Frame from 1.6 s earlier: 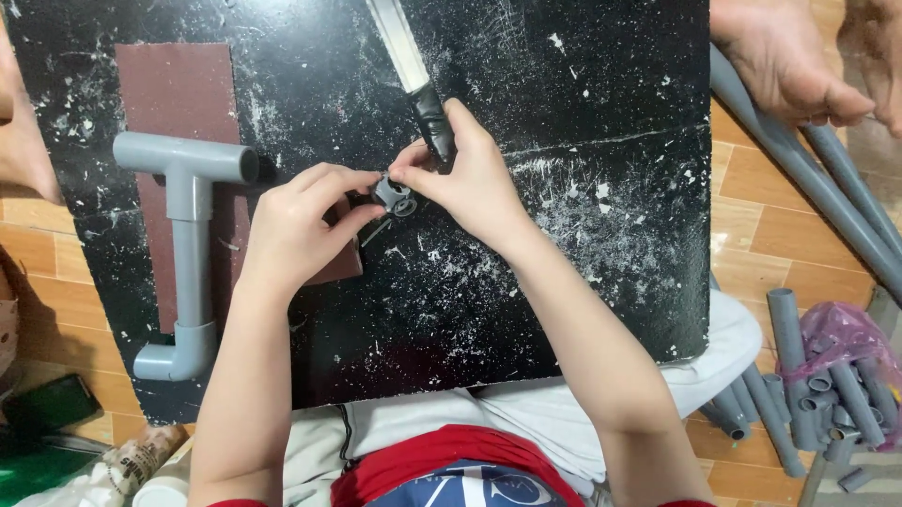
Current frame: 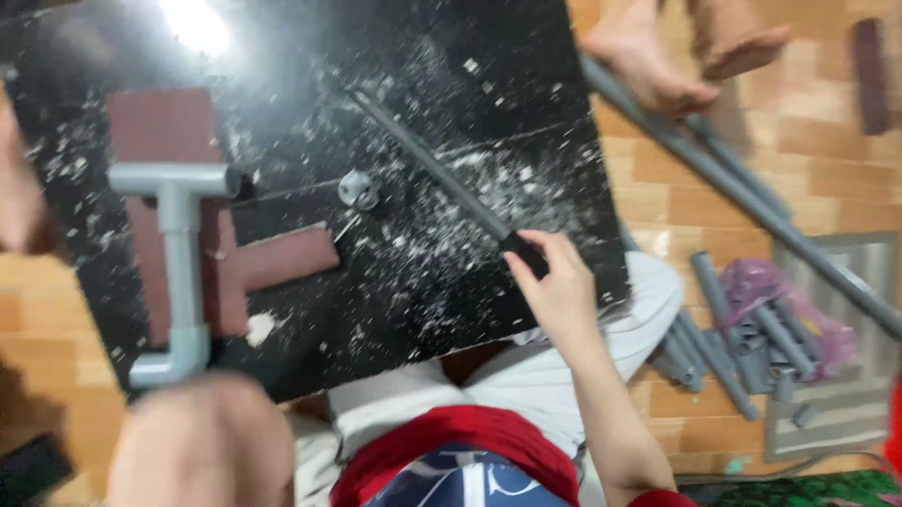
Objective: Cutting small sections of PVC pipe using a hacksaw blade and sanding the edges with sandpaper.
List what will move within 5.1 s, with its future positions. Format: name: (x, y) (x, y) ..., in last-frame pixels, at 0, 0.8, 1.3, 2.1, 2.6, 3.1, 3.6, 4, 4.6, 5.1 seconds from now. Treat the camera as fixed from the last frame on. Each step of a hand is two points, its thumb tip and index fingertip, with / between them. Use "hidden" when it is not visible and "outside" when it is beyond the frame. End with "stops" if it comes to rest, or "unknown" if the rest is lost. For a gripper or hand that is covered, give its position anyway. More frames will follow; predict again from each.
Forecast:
hacksaw blade with black taped handle: (448, 183) (464, 195) stops
small folded maroon sandpaper: (285, 258) (285, 258) (285, 258) (285, 258) (277, 235) (348, 320) (449, 374) (459, 339) (459, 327) (454, 321)
left hand: (229, 395)/(229, 416) outside (377, 467)/(403, 433) (546, 378)/(578, 378) (290, 263)/(277, 205) (359, 341)/(355, 291) (461, 382)/(458, 360) (477, 361)/(468, 374) (460, 372)/(459, 362) (457, 349)/(453, 367)
right hand: (512, 258)/(525, 234) (456, 437)/(367, 373) (402, 404)/(361, 385) (318, 505)/(323, 494) (444, 369)/(438, 363) (490, 299)/(484, 283) (443, 390)/(444, 351) (461, 352)/(460, 343) (463, 323)/(431, 316) (457, 312)/(438, 291)

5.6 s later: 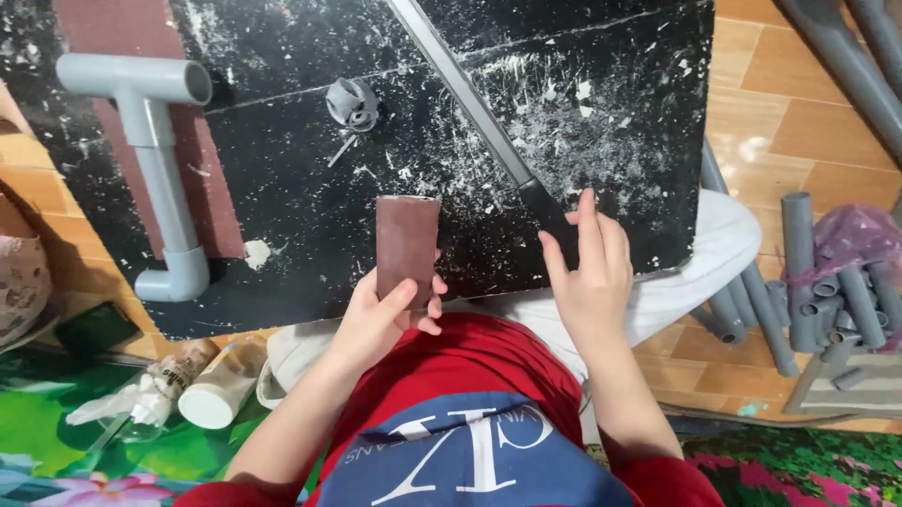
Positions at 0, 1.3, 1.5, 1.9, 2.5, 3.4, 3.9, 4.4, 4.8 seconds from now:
hacksaw blade with black taped handle: (481, 115) (351, 229) (357, 233) (329, 234) (341, 217) (316, 251) (297, 263) (304, 256) (339, 260)
small folded maroon sandpaper: (406, 252) (393, 252) (392, 248) (372, 241) (401, 253) (423, 259) (417, 265) (389, 253) (381, 246)
left hand: (415, 278)/(432, 270) (400, 280)/(411, 274) (394, 276)/(404, 274) (366, 272)/(380, 266) (407, 285)/(404, 288) (411, 298)/(425, 252) (408, 287)/(412, 295) (387, 283)/(389, 288) (375, 278)/(376, 279)
right hand: (547, 234)/(584, 192) (493, 290)/(477, 269) (494, 298)/(481, 278) (473, 301)/(459, 286) (471, 304)/(455, 299) (457, 304)/(461, 310) (451, 304)/(455, 309) (450, 301)/(456, 307) (467, 303)/(474, 310)

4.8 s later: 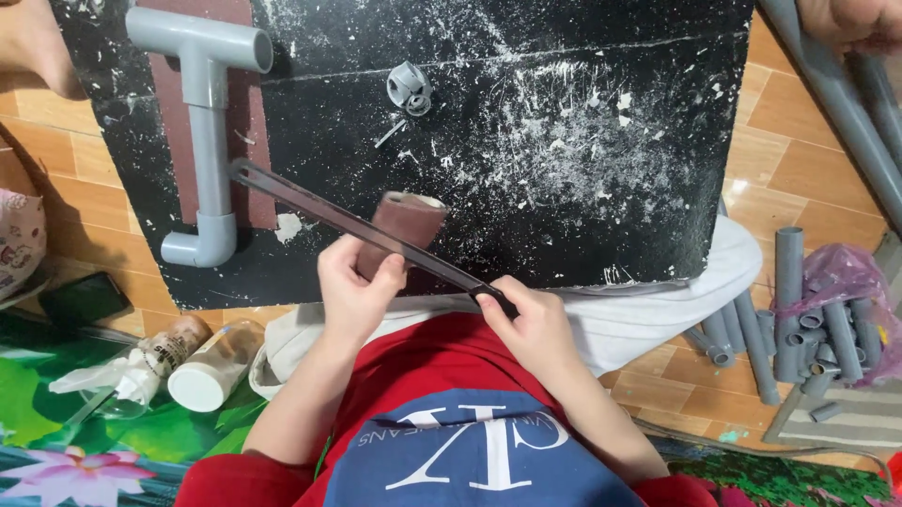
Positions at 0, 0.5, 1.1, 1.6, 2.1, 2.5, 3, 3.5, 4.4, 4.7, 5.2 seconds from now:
hacksaw blade with black taped handle: (381, 239) (406, 251) (419, 238) (403, 226) (432, 233) (555, 201) (579, 134) (586, 124) (537, 109) (616, 1) (612, 16)
small folded maroon sandpaper: (400, 237) (385, 236) (386, 233) (427, 239) (392, 232) (327, 183) (295, 163) (251, 135) stops
left hand: (397, 266)/(398, 266) (375, 250)/(390, 260) (363, 252)/(395, 240) (423, 261)/(429, 253) (376, 245)/(394, 235) (363, 220)/(315, 168) (421, 131)/(381, 55) (428, 96)/(421, 2) (332, 59)/(320, 26) (298, 74)/(327, 38) (278, 81)/(313, 43)
right hand: (483, 297)/(488, 305) (502, 304)/(507, 307) (531, 292)/(520, 272) (512, 285)/(506, 262) (531, 289)/(525, 267) (554, 287)/(565, 258) (579, 260)/(568, 249) (559, 249)/(544, 240) (581, 218)/(586, 189) (635, 137)/(642, 111) (645, 158)/(648, 129)

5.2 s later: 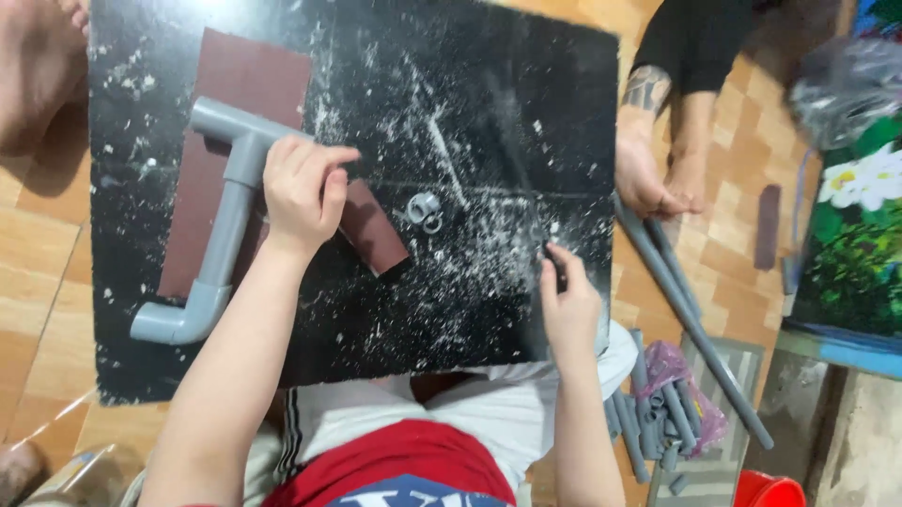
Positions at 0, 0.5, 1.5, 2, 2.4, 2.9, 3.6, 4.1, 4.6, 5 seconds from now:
hacksaw blade with black taped handle: (524, 180) (525, 58) (439, 104) (513, 84) (445, 90) (478, 84) (437, 104) (422, 107) (535, 79) (584, 144)
left hand: (341, 170)/(358, 152) (347, 165)/(357, 153) (403, 230)/(418, 179) (424, 253)/(414, 181) (423, 243)/(412, 187) (412, 232)/(414, 190) (408, 216)/(403, 175) (405, 213)/(404, 186) (402, 211)/(401, 174) (400, 210)/(400, 171)
right hand: (543, 262)/(544, 244) (524, 152)/(521, 137) (443, 205)/(455, 180) (519, 155)/(505, 145) (486, 171)/(489, 161) (513, 161)/(513, 153) (441, 208)/(438, 198) (433, 210)/(435, 207) (506, 166)/(502, 161) (509, 182)/(500, 183)

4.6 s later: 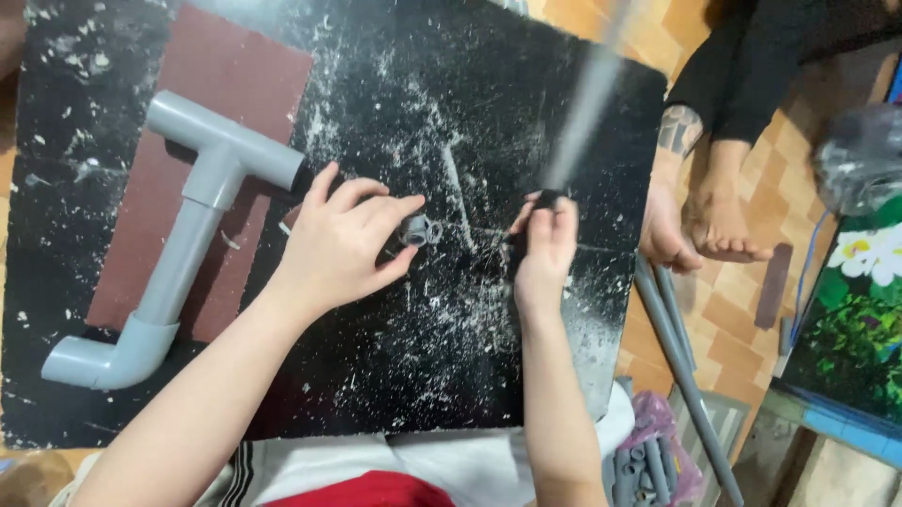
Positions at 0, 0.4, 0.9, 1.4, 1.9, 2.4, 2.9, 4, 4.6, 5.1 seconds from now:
hacksaw blade with black taped handle: (582, 115) (630, 201) (612, 117) (572, 83) (570, 93) (589, 100) (508, 156) (337, 201) (323, 246) (302, 269)
tiny gray PVC piece: hidden hidden hidden hidden hidden hidden hidden (429, 229) (443, 255) (439, 262)
left hand: (411, 245)/(416, 203) (409, 243)/(415, 200) (412, 241)/(415, 199) (413, 238)/(414, 196) (416, 240)/(417, 196) (415, 242)/(417, 199) (420, 238)/(418, 212) (417, 243)/(429, 246) (426, 267)/(420, 267) (421, 274)/(411, 271)
right hand: (534, 207)/(529, 199) (540, 230)/(525, 224) (507, 174)/(493, 166) (496, 131)/(482, 128) (510, 128)/(496, 127) (529, 139)/(515, 127) (505, 228)/(486, 217) (445, 276)/(446, 241) (445, 279)/(449, 250) (443, 287)/(448, 257)

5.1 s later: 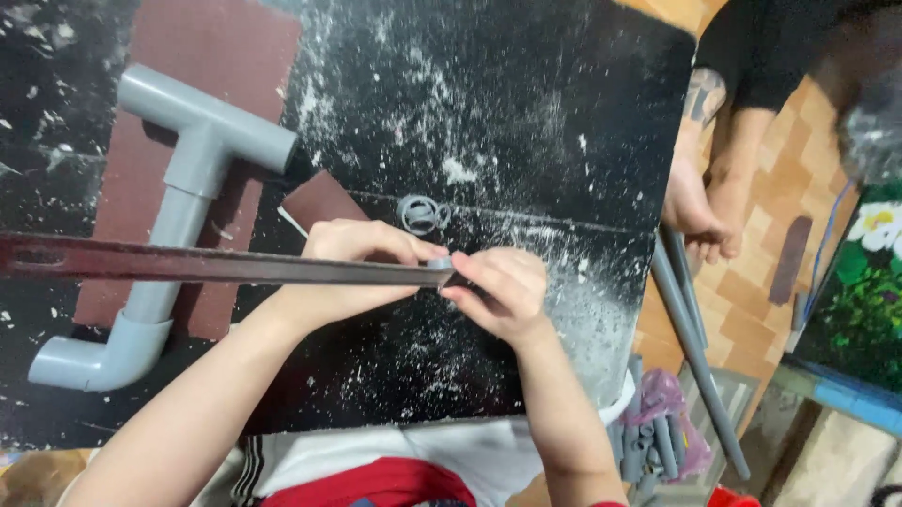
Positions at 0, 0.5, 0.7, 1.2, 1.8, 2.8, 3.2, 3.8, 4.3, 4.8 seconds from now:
hacksaw blade with black taped handle: (289, 270) (297, 282) (298, 266) (299, 275) (289, 284) (576, 141) (484, 132) (421, 147) (465, 143) (492, 145)
tiny gray PVC piece: (440, 263) (445, 268) (445, 267) (442, 267) (440, 264) (418, 210) (431, 213) (437, 215) hidden hidden
left hand: (420, 277)/(409, 274) (428, 284)/(412, 286) (423, 290)/(419, 281) (433, 273)/(430, 278) (421, 283)/(430, 258) (410, 226)/(421, 228) (429, 229)/(436, 228) (427, 234)/(440, 228) (421, 237)/(437, 235) (419, 233)/(438, 227)
right hand: (445, 288)/(450, 255) (444, 295)/(456, 254) (444, 294)/(453, 262) (448, 295)/(452, 265) (447, 300)/(447, 262) (540, 218)/(518, 200) (500, 228)/(493, 211) (446, 245)/(456, 216) (458, 231)/(456, 221) (475, 228)/(467, 213)

